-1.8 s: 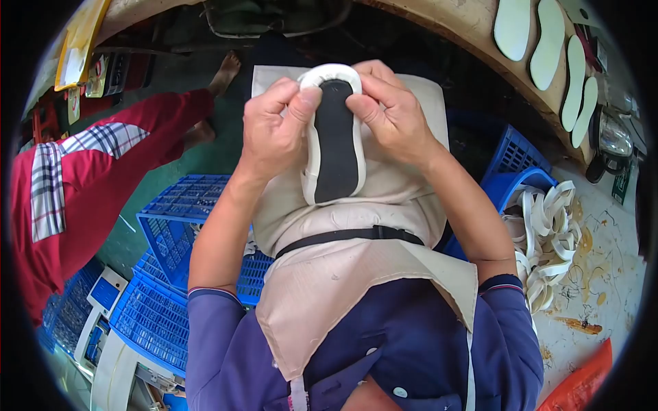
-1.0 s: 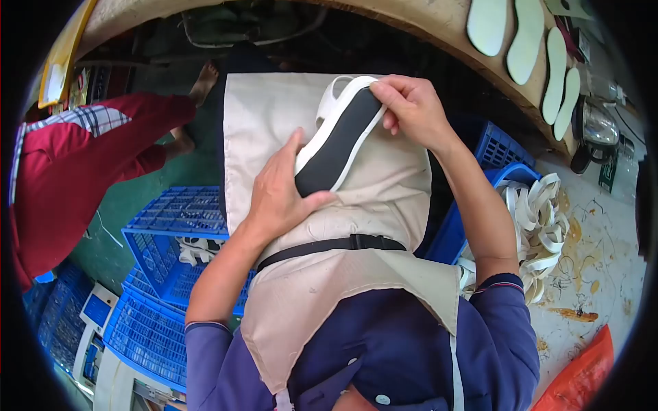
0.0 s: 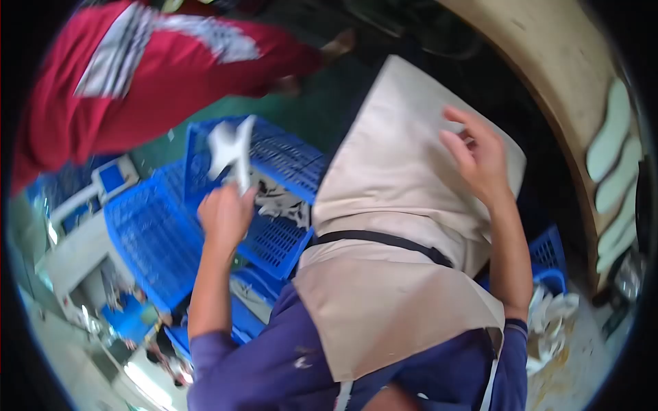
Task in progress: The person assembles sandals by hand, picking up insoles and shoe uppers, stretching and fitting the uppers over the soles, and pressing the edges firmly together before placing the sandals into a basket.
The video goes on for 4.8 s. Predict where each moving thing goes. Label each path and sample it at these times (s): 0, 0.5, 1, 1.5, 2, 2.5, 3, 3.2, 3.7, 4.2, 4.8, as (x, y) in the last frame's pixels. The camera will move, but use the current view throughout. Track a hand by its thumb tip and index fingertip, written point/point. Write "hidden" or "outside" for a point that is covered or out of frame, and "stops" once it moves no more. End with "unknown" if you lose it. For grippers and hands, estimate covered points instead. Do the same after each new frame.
white strapped sandal upper: hidden hidden (545, 364) (587, 348) (576, 204) (479, 108) (452, 85) (453, 58) (497, 57) (497, 108) (490, 94)
black sole with pale inner face: hidden hidden hidden hidden hidden hidden hidden outside (567, 60) (529, 169) (501, 137)
left hand: (253, 191)/(237, 198) (463, 110)/(476, 86) (531, 181)/(548, 170) (576, 342)/(605, 344) (585, 209)/(585, 192) (466, 84)/(455, 32) (413, 47)/(419, 40) (426, 18)/(436, 15) outside (498, 52)/(514, 76) (504, 55)/(516, 77)
right hand: (441, 133)/(438, 111) (554, 215)/(552, 215) (545, 386)/(543, 386) (571, 384)/(581, 365) (553, 350)/(553, 350) unknown

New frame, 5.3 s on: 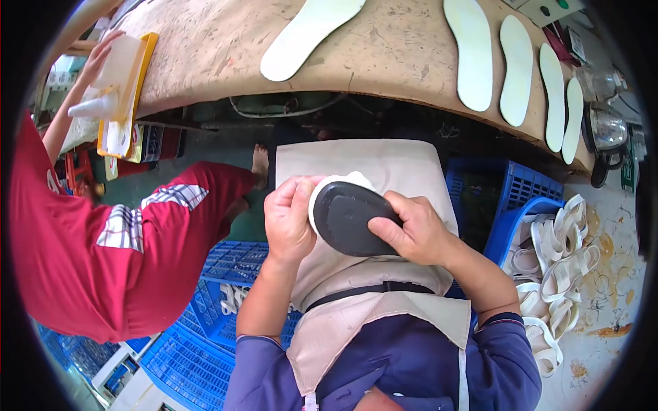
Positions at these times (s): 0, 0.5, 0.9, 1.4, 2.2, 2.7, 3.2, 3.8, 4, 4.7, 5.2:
white strapped sandal upper: (334, 187) (347, 212) (347, 188) (344, 183) (332, 198) (335, 211) (347, 215) (366, 210) (372, 204) (378, 203) (359, 200)
black sole with pale inner face: (356, 219) (344, 242) (336, 221) (378, 197) (359, 195) (367, 216) (372, 209) (389, 210) (397, 205) (360, 198) (344, 200)
left hand: (301, 181)/(325, 181) (324, 246)/(336, 193) (313, 192)/(327, 181) (302, 154)/(341, 154) (301, 147)/(332, 150) (319, 164)/(344, 156) (356, 204)/(353, 180) (369, 221)/(390, 236) (374, 216)/(392, 233) (363, 191)/(366, 172) (340, 182)/(357, 178)
right hand: (371, 226)/(381, 217) (356, 253)/(376, 239) (344, 231)/(360, 229) (378, 195)/(366, 169) (360, 196)/(353, 145) (371, 216)/(371, 154) (367, 210)/(367, 153) (386, 232)/(390, 159) (389, 227)/(402, 146) (389, 193)/(383, 183) (386, 181)/(386, 179)

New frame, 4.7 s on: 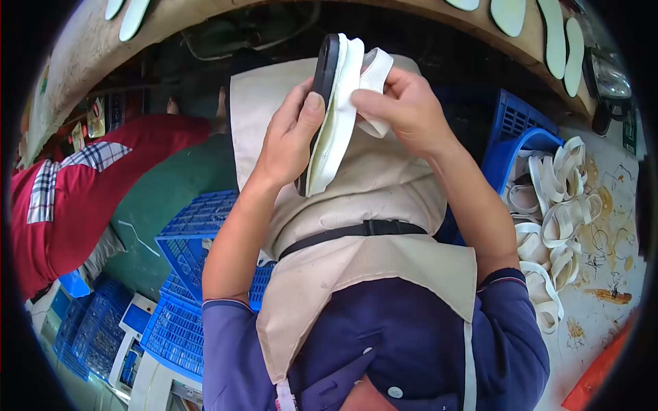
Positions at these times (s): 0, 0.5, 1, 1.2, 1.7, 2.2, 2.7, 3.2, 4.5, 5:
white strapped sandal upper: (342, 111) (319, 112) (293, 98) (263, 67) (306, 109) (331, 130) (302, 114) (287, 130) (306, 108) (274, 137)
black sole with pale inner face: (319, 108) (300, 115) (295, 95) (293, 85) (285, 53) hidden hidden hidden hidden hidden
left hand: (318, 94)/(326, 78) (291, 91)/(315, 88) (261, 85)/(291, 83) (202, 76)/(251, 40) (278, 84)/(264, 52) (277, 70)/(291, 73) (245, 63)/(273, 63) (239, 84)/(260, 91) (265, 64)/(283, 89) (231, 87)/(244, 99)
right hand: (354, 93)/(346, 86) (349, 78)/(350, 79) (295, 163)/(297, 149) (364, 72)/(351, 71) (322, 75)/(295, 40) (337, 49)/(340, 64) (291, 37)/(303, 52) (236, 62)/(272, 80) (283, 92)/(286, 85) (254, 133)/(262, 111)

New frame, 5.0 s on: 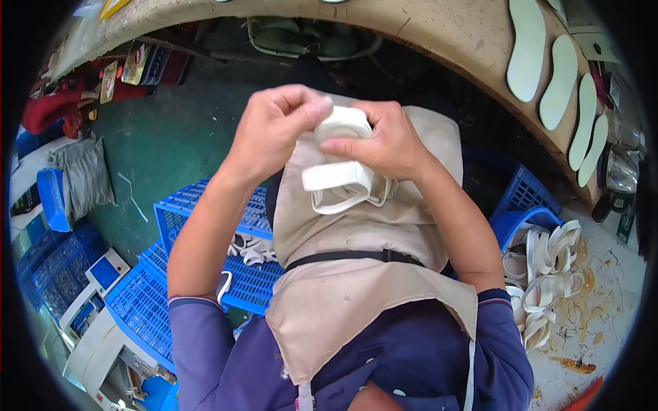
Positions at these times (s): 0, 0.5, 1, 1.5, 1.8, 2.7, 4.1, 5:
white strapped sandal upper: (344, 159) (329, 170) (320, 176) (324, 182) (323, 183) (324, 189) (348, 146) (372, 160)
left hand: (328, 102)/(329, 115) (323, 102)/(317, 119) (262, 125)/(265, 143) (261, 135)/(282, 152) (261, 138)/(280, 160) (276, 152)/(287, 169) (325, 120)/(309, 73) (346, 71)/(364, 82)
right hand: (327, 149)/(335, 130) (310, 158)/(318, 139) (357, 161)/(347, 152) (347, 160)/(348, 159) (337, 168)/(337, 166) (320, 178)/(323, 174) (348, 104)/(335, 70) (384, 85)/(391, 101)

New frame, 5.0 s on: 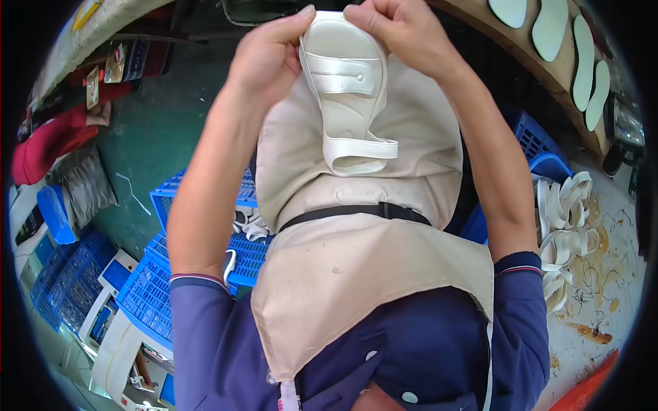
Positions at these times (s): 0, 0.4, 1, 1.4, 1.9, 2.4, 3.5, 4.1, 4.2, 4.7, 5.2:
white strapped sandal upper: (347, 95) (331, 103) (315, 109) (307, 109) (301, 112) (288, 124) (385, 109) (397, 100) (401, 98) stops
left hand: (304, 8)/(326, 16) (291, 35)/(319, 40) (250, 53)/(294, 54) (233, 66)/(280, 59) (217, 81)/(267, 65) (206, 107)/(252, 87) (352, 42)/(359, 43) (391, 5)/(398, 40) (385, 16)/(394, 41) (392, 39)/(405, 49) (382, 46)/(397, 56)
right hand: (346, 13)/(359, 31) (311, 22)/(317, 50) (303, 47)/(298, 70) (298, 55)/(290, 67) (313, 75)/(314, 106) (298, 98)/(297, 117) (408, 45)/(368, 46) (410, 49)/(385, 52) (415, 48)/(393, 53) (426, 50)/(398, 56) (418, 47)/(396, 53)

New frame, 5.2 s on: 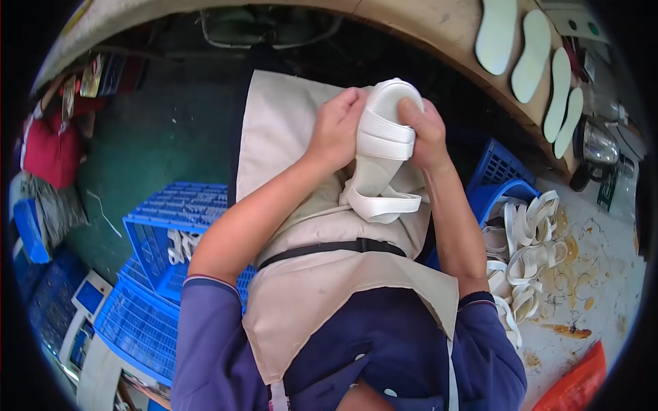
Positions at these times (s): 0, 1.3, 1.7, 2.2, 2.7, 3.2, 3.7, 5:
white strapped sandal upper: (383, 151) (311, 131) (343, 152) (389, 143) (362, 133) (326, 130) (327, 136) (311, 138)
black sole with pale inner face: hidden (319, 69) (344, 139) (385, 146) (370, 161) (326, 142) (315, 139) (296, 145)
left hand: (366, 93)/(379, 102) (302, 50)/(308, 80) (296, 76)/(320, 89) (358, 84)/(378, 115) (365, 127)/(354, 143) (327, 158)/(326, 139) (309, 120)/(340, 128) (286, 122)/(322, 122)
right hand: (403, 99)/(379, 101) (320, 91)/(322, 80) (346, 59)/(324, 88) (373, 137)/(382, 63) (383, 109)/(363, 67) (368, 61)/(335, 53) (340, 103)/(314, 94) (343, 130)/(325, 87)

